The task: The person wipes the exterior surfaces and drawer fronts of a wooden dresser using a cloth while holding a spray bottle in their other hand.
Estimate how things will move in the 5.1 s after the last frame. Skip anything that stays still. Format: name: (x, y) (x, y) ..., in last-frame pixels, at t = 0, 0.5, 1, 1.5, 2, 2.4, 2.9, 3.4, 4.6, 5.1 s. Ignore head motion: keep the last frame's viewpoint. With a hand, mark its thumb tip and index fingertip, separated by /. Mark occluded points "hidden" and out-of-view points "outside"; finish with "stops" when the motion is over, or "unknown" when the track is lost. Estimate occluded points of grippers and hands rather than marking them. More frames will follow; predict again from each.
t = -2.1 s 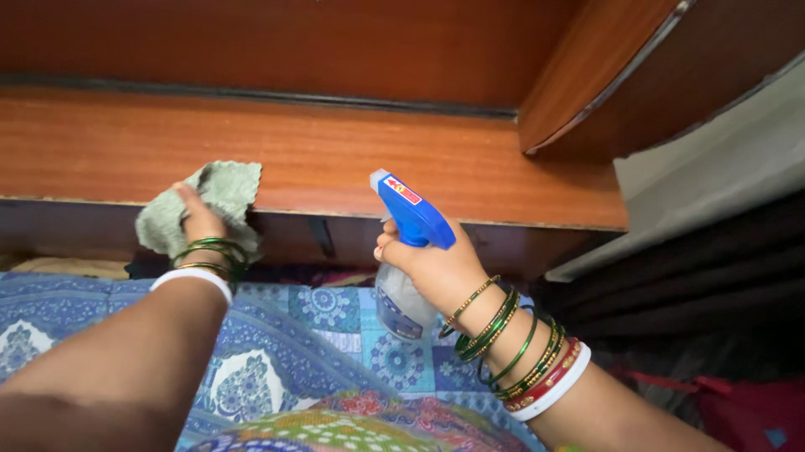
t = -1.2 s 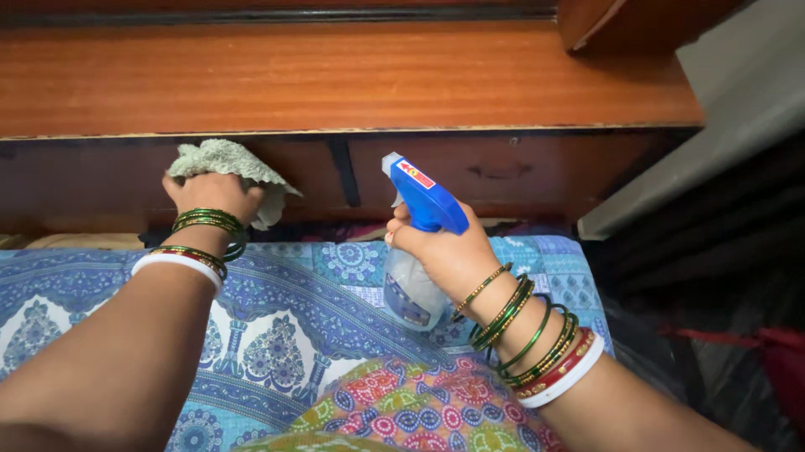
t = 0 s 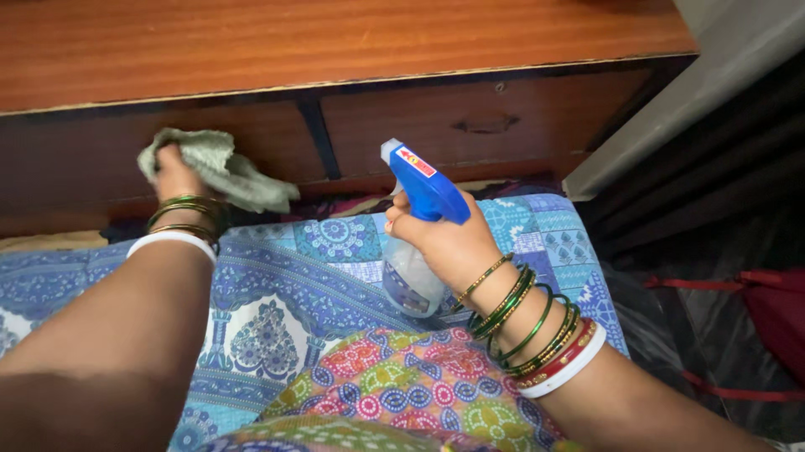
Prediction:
light green cleaning cloth: (214, 166) (267, 165) (176, 191) (293, 176) (275, 173) (311, 137) (327, 172) (312, 160) (325, 185) (366, 170)
clear spray bottle with blue trigger head: (418, 230) (415, 230) (409, 223) (421, 231) (421, 233) (426, 233) (426, 227) (447, 224) (426, 227) (453, 229)
left hand: (169, 144)/(196, 145) (291, 162)/(276, 158) (242, 192)/(235, 183) (326, 158)/(330, 160) (294, 177)/(292, 180) (301, 122)/(300, 120) (332, 199)/(323, 194) (316, 160)/(309, 161) (321, 205)/(317, 195) (394, 187)/(388, 186)
right hand: (388, 223)/(394, 206) (390, 224)/(395, 206) (384, 221)/(388, 199) (394, 226)/(401, 208) (395, 230)/(399, 208) (401, 231)/(407, 210) (402, 223)/(407, 202) (422, 219)/(427, 199) (399, 223)/(405, 204) (427, 227)/(435, 208)

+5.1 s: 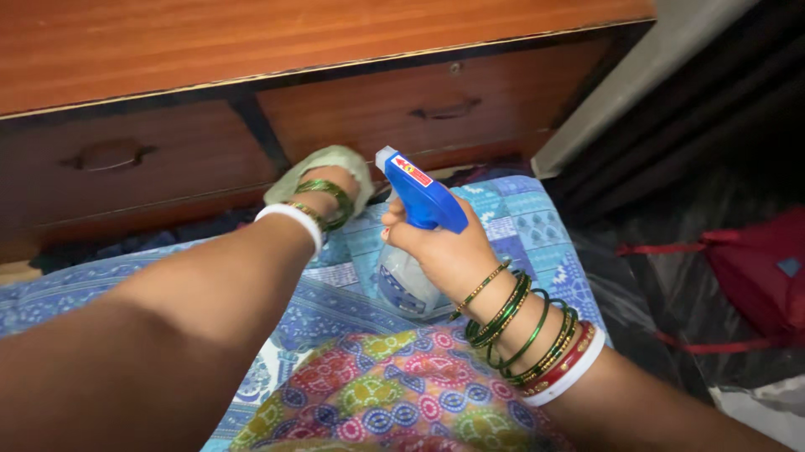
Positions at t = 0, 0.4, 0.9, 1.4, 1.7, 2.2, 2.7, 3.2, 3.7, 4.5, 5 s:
light green cleaning cloth: (323, 169) (384, 160) (207, 204) (193, 188) (233, 191) (83, 174) (127, 176) (235, 156) (180, 131) (265, 176) (256, 150)
clear spray bottle with blue trigger head: (414, 232) (457, 228) (435, 230) (412, 240) (407, 243) (364, 257) (360, 258) (376, 268) (375, 256) (386, 244) (446, 257)
left hand: (354, 186)/(349, 185) (414, 175)/(409, 176) (233, 217)/(215, 213) (230, 199)/(219, 206) (247, 182)/(249, 188) (63, 150)/(46, 153) (93, 148)/(101, 147) (198, 134)/(190, 126) (192, 115)/(182, 101) (276, 176)/(268, 182) (263, 145)/(255, 152)
right hand: (386, 233)/(392, 211) (426, 224)/(434, 201) (408, 230)/(413, 204) (384, 239)/(388, 213) (376, 244)/(380, 217) (333, 260)/(335, 235) (328, 263)/(331, 238) (342, 274)/(348, 248) (345, 261)/(350, 238) (355, 249)/(360, 218) (415, 261)/(418, 230)

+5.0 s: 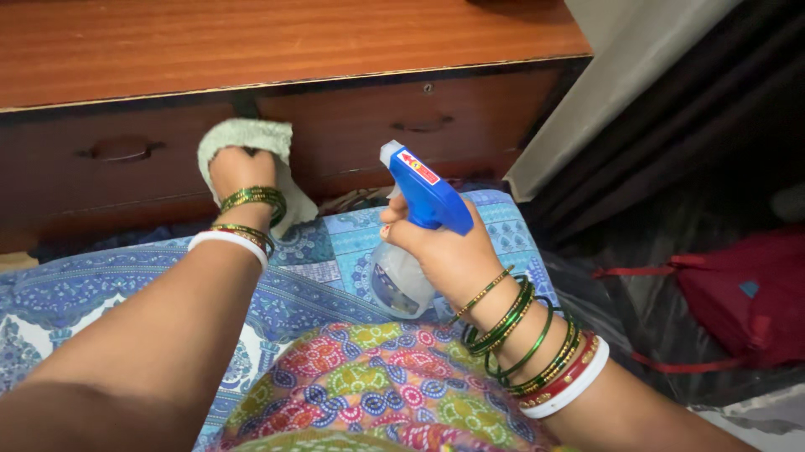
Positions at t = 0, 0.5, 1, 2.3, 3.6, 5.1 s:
light green cleaning cloth: (254, 153) (240, 133) (264, 174) (394, 104) (478, 104) (537, 93)
clear spray bottle with blue trigger head: (413, 231) (432, 239) (417, 221) (492, 217) (594, 239) (572, 223)
left hand: (261, 148)/(254, 156) (254, 123)/(247, 125) (274, 150)/(273, 151) (412, 119)/(398, 120) (510, 122)/(505, 110) (523, 124)/(532, 99)
right hand: (386, 232)/(390, 208) (406, 239)/(409, 214) (394, 224)/(397, 202) (463, 217)/(467, 194) (569, 236)/(575, 210) (551, 223)/(555, 198)

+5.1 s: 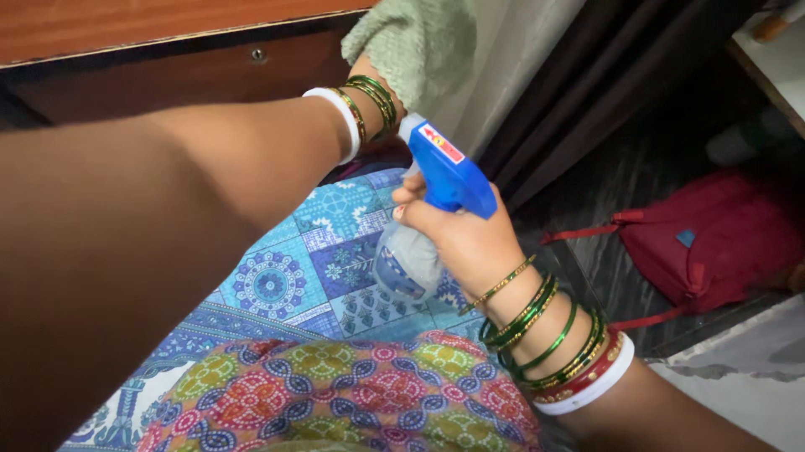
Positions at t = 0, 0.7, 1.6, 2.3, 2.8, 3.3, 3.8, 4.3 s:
light green cleaning cloth: (418, 53) (403, 68) (107, 149) (99, 155) outside (121, 66) (130, 36) (191, 209)
clear spray bottle with blue trigger head: (428, 208) (411, 203) (345, 243) (300, 237) (299, 228) (245, 233) (270, 182) (234, 234)
left hand: (408, 92)/(415, 61) (394, 88)/(404, 73) (146, 138)/(105, 111) (134, 167)/(133, 167) (87, 171)/(75, 162) (209, 125)/(195, 119) (228, 116)/(216, 106) (236, 236)/(240, 226)
right hand: (401, 211)/(406, 179) (384, 205)/(389, 176) (315, 248)/(319, 214) (271, 246)/(273, 212) (268, 236)/(269, 200) (201, 237)/(208, 197) (231, 180)/(245, 137) (204, 231)/(216, 191)

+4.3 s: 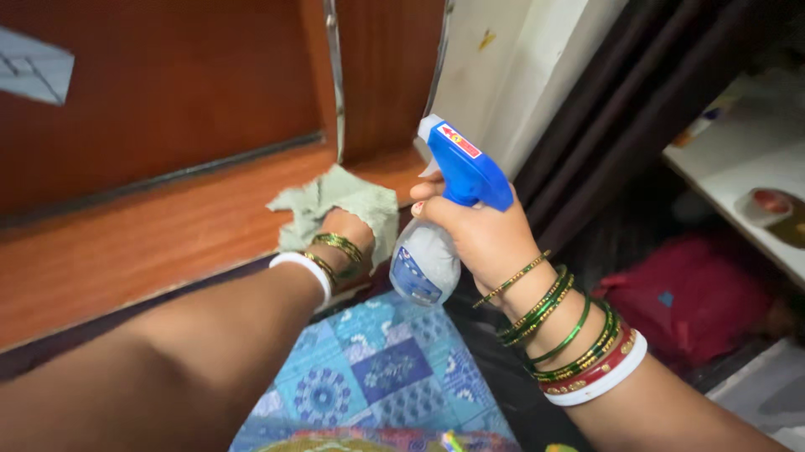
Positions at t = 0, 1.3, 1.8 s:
light green cleaning cloth: (337, 208) (235, 212) (241, 220)
clear spray bottle with blue trigger head: (443, 211) (277, 346) (263, 351)
left hand: (374, 232)/(373, 225) (263, 216)/(251, 190) (261, 233)/(260, 214)
right hand: (422, 208)/(428, 176) (261, 338)/(264, 319) (248, 344)/(251, 325)

